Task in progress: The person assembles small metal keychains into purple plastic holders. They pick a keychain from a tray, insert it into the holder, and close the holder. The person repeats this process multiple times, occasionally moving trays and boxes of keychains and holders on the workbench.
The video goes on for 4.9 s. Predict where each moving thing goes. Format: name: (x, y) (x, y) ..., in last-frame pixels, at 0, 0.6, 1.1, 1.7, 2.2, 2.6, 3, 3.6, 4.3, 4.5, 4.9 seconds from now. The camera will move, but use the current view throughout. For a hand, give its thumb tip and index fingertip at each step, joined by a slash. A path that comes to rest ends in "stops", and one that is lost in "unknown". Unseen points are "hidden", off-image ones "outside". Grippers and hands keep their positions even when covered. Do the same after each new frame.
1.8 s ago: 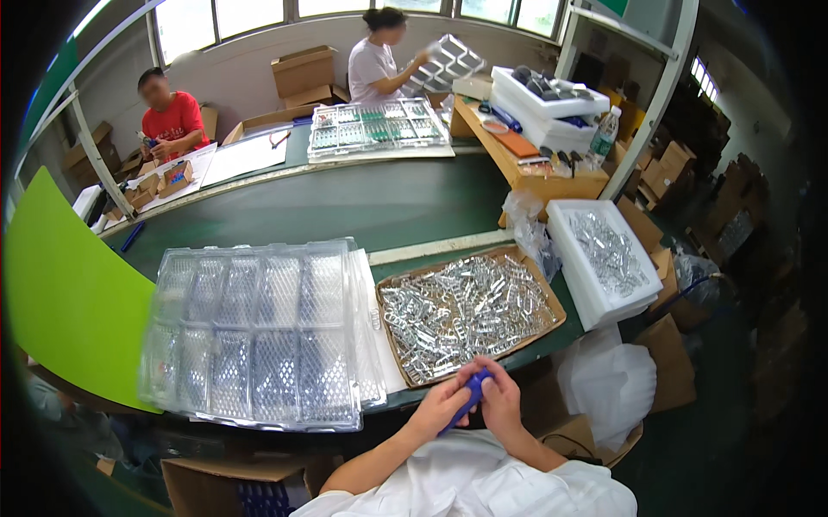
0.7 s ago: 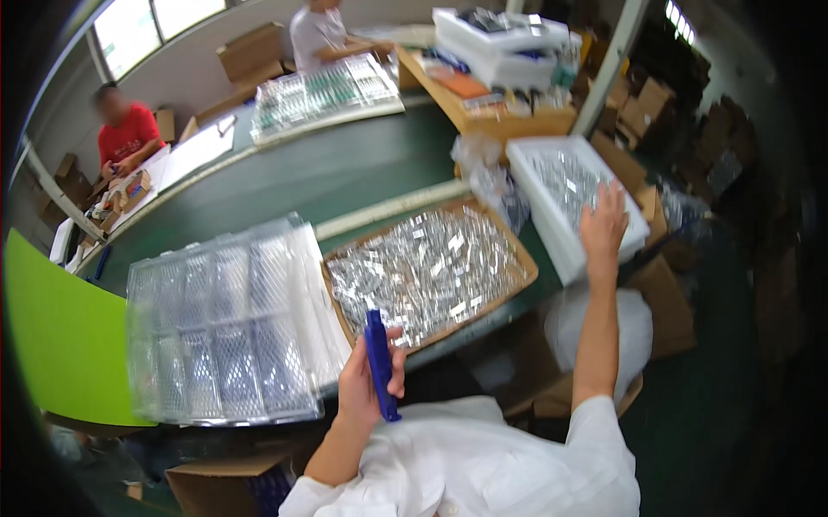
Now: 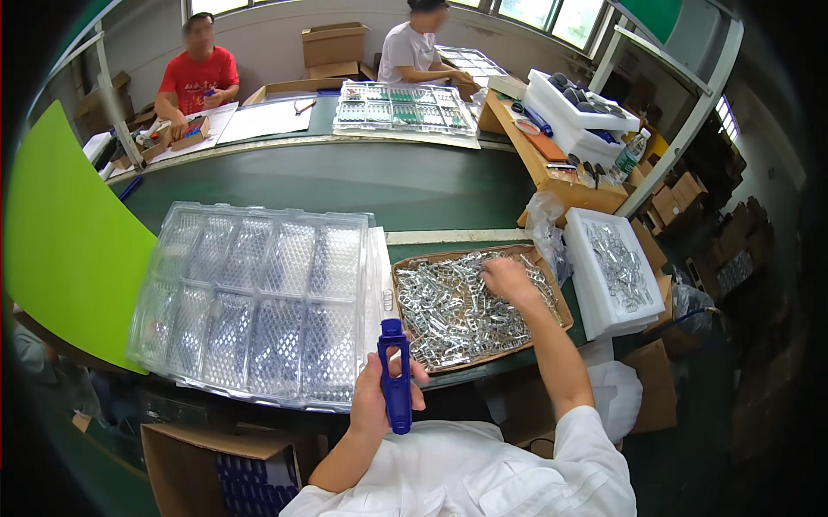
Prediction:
purple plastic holder: (395, 376) (420, 388) (410, 386) (417, 377) (440, 375) (438, 375) (443, 375) (447, 378) (448, 377) (478, 382) (484, 403)
small metal keychain: hidden (503, 275) (517, 282) (502, 313) (468, 366) (492, 355) (458, 366) (450, 372) (451, 374) (467, 379) (501, 389)
left hand: (364, 353)/(404, 337) (405, 363)/(445, 363) (405, 363)/(434, 353) (415, 361)/(435, 351) (452, 377)/(450, 351) (444, 379)/(446, 350) (443, 389)/(448, 355) (444, 393)/(451, 370) (452, 380)/(451, 387) (472, 404)/(471, 374) (478, 419)/(478, 382)
right hand: (488, 272)/(488, 264) (504, 276)/(505, 273) (518, 283)/(519, 277) (507, 320)/(504, 310) (476, 369)/(472, 352) (501, 354)/(502, 342) (469, 358)/(472, 349) (461, 362)/(470, 349) (459, 369)/(464, 353) (490, 366)/(496, 348) (509, 379)/(510, 365)

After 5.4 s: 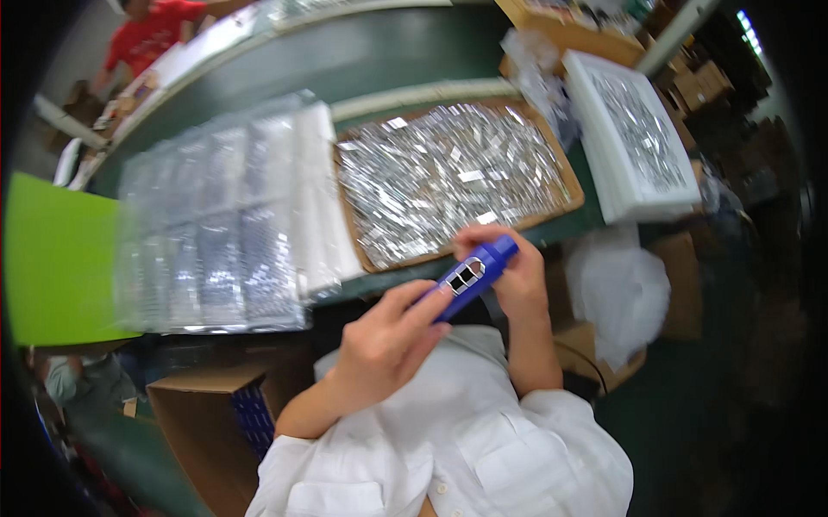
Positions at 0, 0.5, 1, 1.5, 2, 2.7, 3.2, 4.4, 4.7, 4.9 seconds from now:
purple plastic holder: (463, 279) (255, 68) (231, 79) stops
small metal keychain: (466, 275) (264, 52) hidden hidden hidden hidden hidden hidden hidden hidden
left hand: (436, 330)/(442, 291) (243, 72)/(239, 64) (142, 192)/(140, 170) (245, 436)/(238, 432) (268, 396)/(258, 394) (272, 396)/(264, 391) (164, 365)/(149, 356) (326, 108)/(334, 95) (327, 116)/(324, 99) (356, 67)/(323, 80)
right hand: (476, 264)/(472, 233) (501, 253)/(497, 242) (615, 225)/(621, 212) (644, 147)/(646, 141) (648, 158)/(647, 152) (623, 178)/(643, 163) (589, 210)/(610, 188) (430, 51)/(472, 28) (430, 44)/(437, 43) (442, 59)/(446, 63)

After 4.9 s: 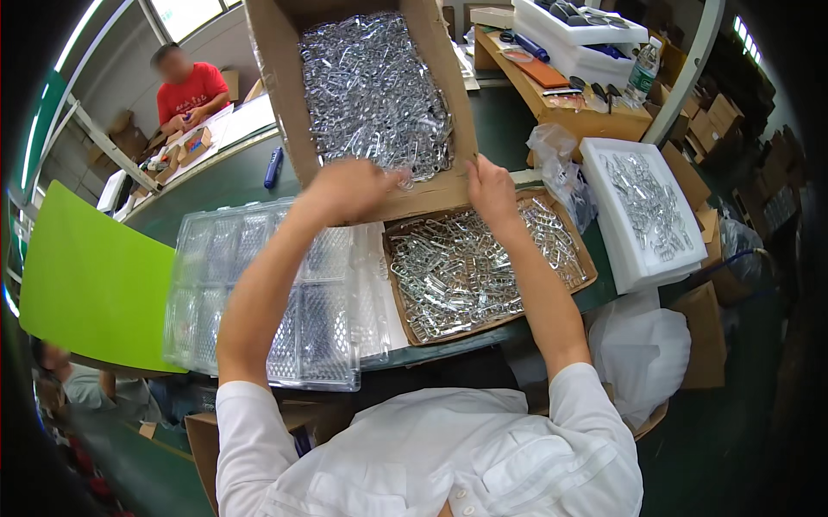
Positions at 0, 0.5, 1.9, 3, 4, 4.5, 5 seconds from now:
large cardboard box of metal keychains: (369, 103) (372, 113) (442, 145) (442, 145) (442, 145) (439, 111) (401, 103)
left hand: (395, 174)/(365, 181) (383, 115)/(346, 106) (464, 225)/(460, 190) (427, 203)/(385, 161) (509, 242)/(510, 198) (407, 276)/(408, 248) (353, 252)/(351, 236)
right hand: (465, 162)/(469, 163) (459, 187)/(463, 194) (472, 206)/(470, 188) (455, 247)/(452, 200) (533, 235)/(543, 201) (497, 242)/(506, 210) (501, 242)/(508, 212)

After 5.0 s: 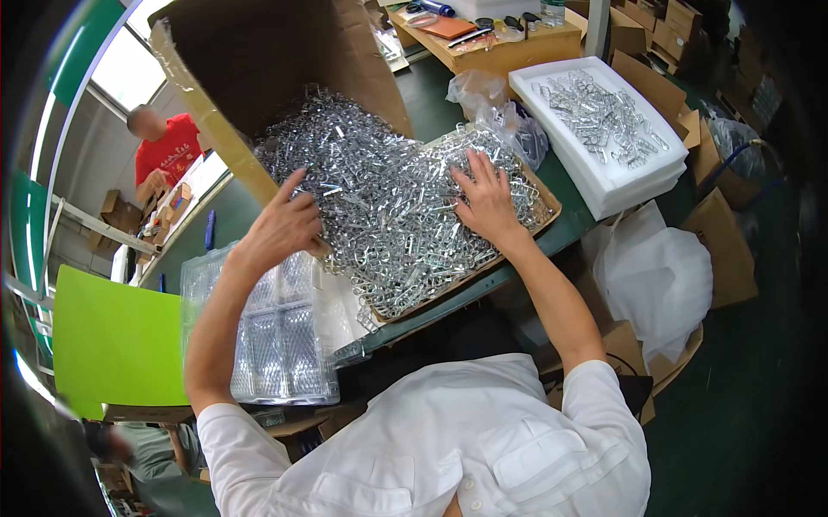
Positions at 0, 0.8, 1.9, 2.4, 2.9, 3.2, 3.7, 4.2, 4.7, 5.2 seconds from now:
large cardboard box of metal keychains: (287, 110) (231, 137) (225, 159) (233, 173) (236, 175) (239, 179) (239, 182) (226, 195) (222, 206) (220, 215)
small metal keychain: hidden hidden (404, 151) (404, 151) (404, 151) (404, 151) (404, 151) (383, 168) (451, 143) (444, 130)
left hand: (312, 245)/(305, 232) (234, 217)/(222, 195) (198, 208)/(201, 204) (198, 197)/(202, 194) (192, 203)/(195, 200) (191, 207)/(194, 204) (190, 209)/(194, 211) (192, 223)/(192, 226) (179, 220)/(179, 213) (171, 227)/(172, 219)
right hand: (459, 200)/(456, 169) (465, 199)/(463, 174) (412, 158)/(413, 126) (372, 176)/(377, 161) (379, 168)/(382, 158) (384, 169)/(384, 152) (363, 180)/(365, 167) (335, 187)/(322, 189) (381, 169)/(378, 164) (383, 160)/(385, 153)

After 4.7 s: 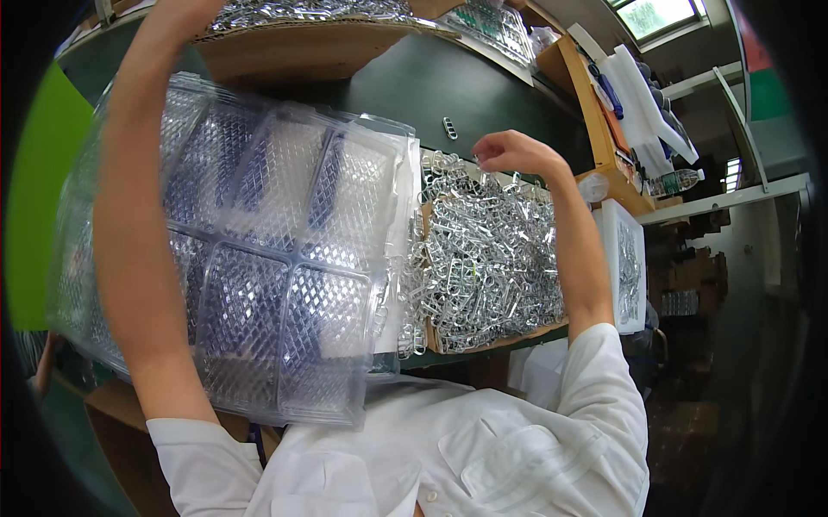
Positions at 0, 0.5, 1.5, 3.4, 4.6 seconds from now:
large cardboard box of metal keychains: (310, 28) (295, 37) (288, 1) (656, 457) (570, 477)
small metal keychain: (480, 160) (482, 144) hidden hidden hidden
left hand: outside outside (188, 1)/outside (728, 415)/(724, 418) (576, 453)/(574, 455)
right hand: (489, 172)/(479, 158) (485, 160)/(486, 153) (412, 14)/(408, 21) (664, 503)/(656, 499) (536, 516)/(525, 514)

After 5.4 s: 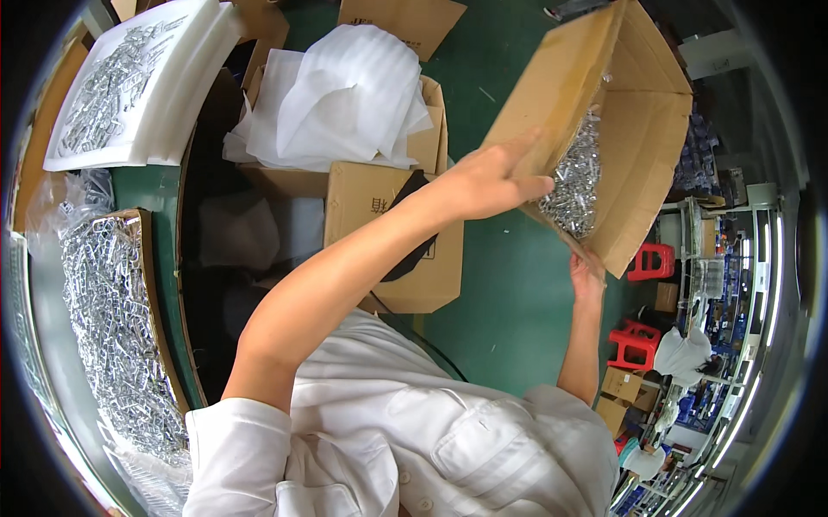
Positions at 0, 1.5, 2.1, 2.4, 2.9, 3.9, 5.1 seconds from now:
purple plastic holder: hidden hidden hidden hidden outside (189, 489) (181, 458)
small metal keychain: hidden hidden hidden hidden hidden (56, 282) (167, 484)
left hand: (538, 186)/(528, 129) (229, 447)/(200, 421) outside (361, 467)/(363, 472) outside (196, 515)/(176, 461) (201, 476)/(170, 445)
right hand: (588, 250)/(584, 239) (283, 147)/(289, 147) (169, 385)/(166, 394) (170, 398)/(167, 407) outside (53, 285)/(54, 268) (154, 468)/(142, 476)

